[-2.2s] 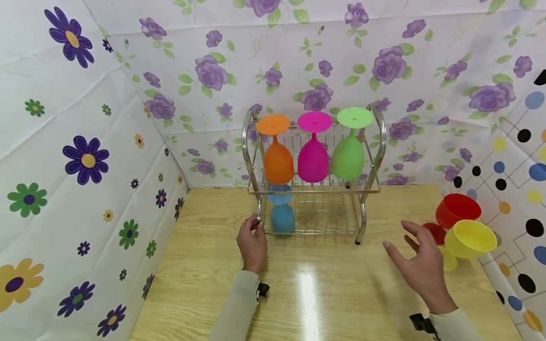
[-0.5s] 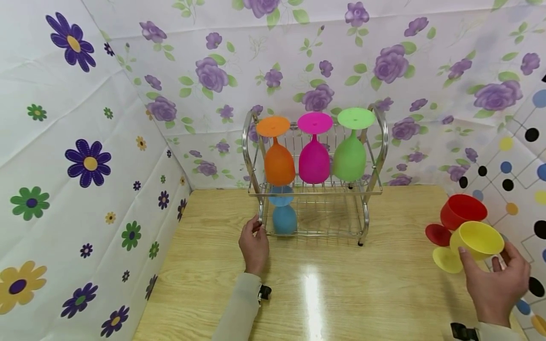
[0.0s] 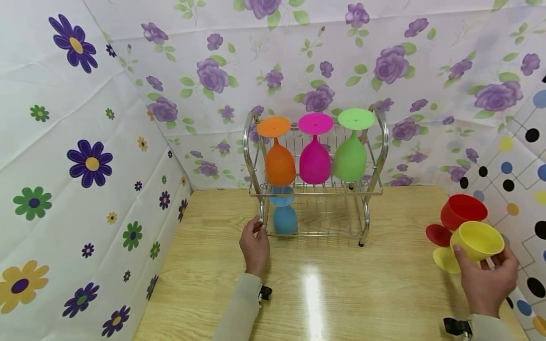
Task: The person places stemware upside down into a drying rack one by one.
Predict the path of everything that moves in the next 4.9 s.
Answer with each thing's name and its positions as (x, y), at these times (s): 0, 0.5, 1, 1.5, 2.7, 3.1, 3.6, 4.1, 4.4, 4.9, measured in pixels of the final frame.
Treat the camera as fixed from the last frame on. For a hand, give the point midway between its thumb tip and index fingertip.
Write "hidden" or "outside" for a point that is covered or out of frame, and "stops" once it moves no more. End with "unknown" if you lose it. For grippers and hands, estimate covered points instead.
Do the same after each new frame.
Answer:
yellow plastic goblet: (471, 245) (471, 246) (469, 245) (447, 242) (370, 248) (355, 250) (341, 256) (337, 256) (335, 253) (333, 246)
left hand: (260, 218) (260, 219) (260, 219) (260, 221) (298, 243) (317, 249) (320, 250) (318, 248) (315, 247) (309, 247)
right hand: (473, 241) (474, 243) (471, 243) (443, 238) (365, 246) (342, 251) (326, 258) (323, 259) (327, 257) (339, 254)

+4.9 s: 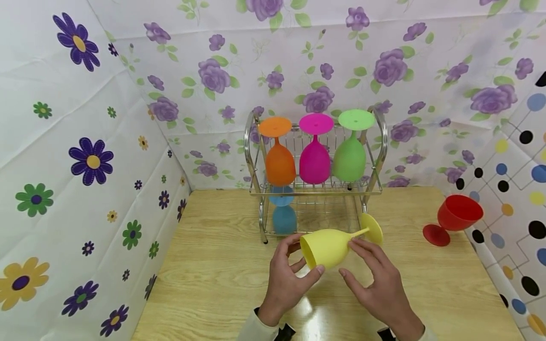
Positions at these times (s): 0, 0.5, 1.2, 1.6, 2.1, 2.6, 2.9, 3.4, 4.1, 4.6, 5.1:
yellow plastic goblet: (333, 245) (335, 242) (339, 247) (339, 246) (337, 243) (330, 238) (327, 235) (320, 232) (314, 225) (314, 219) (312, 212)
left hand: (309, 246) (308, 247) (310, 252) (309, 251) (297, 243) (277, 232) (264, 225) (257, 219) stops
right hand: (338, 252) (342, 248) (337, 246) (335, 244) (334, 245) (328, 238) (323, 236) (316, 232) (311, 227) (310, 219) (309, 211)

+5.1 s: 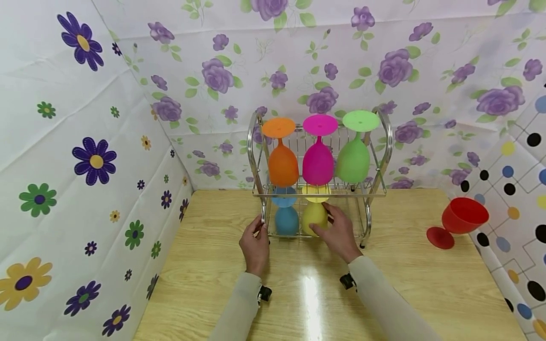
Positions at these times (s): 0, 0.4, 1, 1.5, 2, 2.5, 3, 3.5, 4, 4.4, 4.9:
right hand: (312, 212) (311, 213) (312, 214) (315, 214) (332, 216) (368, 222) (414, 223) (459, 225) (463, 223) (463, 215) (460, 213)

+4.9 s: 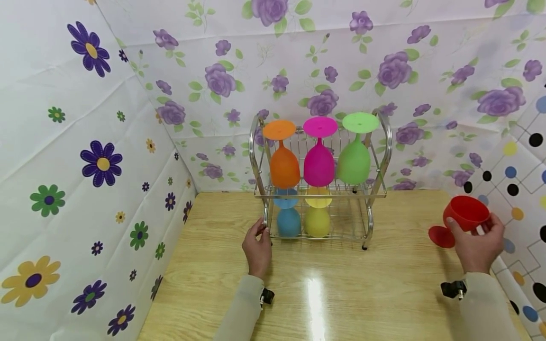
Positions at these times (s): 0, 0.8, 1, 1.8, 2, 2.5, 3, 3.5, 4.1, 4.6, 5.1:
red plastic goblet: (462, 217) (458, 218) (455, 217) (418, 227) (410, 228) (386, 236) (366, 246) (351, 254) (344, 258) (342, 252) (338, 244)
left hand: (263, 221) (263, 221) (263, 221) (266, 224) (271, 227) (288, 234) (309, 243) (325, 248) (328, 249) (321, 246) (312, 243)
right hand: (462, 214) (456, 214) (454, 213) (413, 222) (404, 226) (382, 236) (357, 245) (337, 257) (328, 261) (331, 261) (345, 253)

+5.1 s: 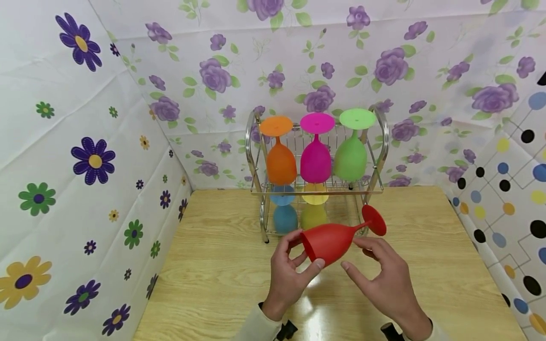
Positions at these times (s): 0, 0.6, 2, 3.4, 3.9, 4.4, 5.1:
red plastic goblet: (335, 241) (337, 239) (343, 239) (353, 229) (351, 228) (350, 222) (345, 213)
left hand: (309, 240) (308, 242) (304, 239) (261, 223) (261, 218) stops
right hand: (342, 250) (341, 242) (340, 238) (348, 229) (345, 228) (345, 224) (342, 213)

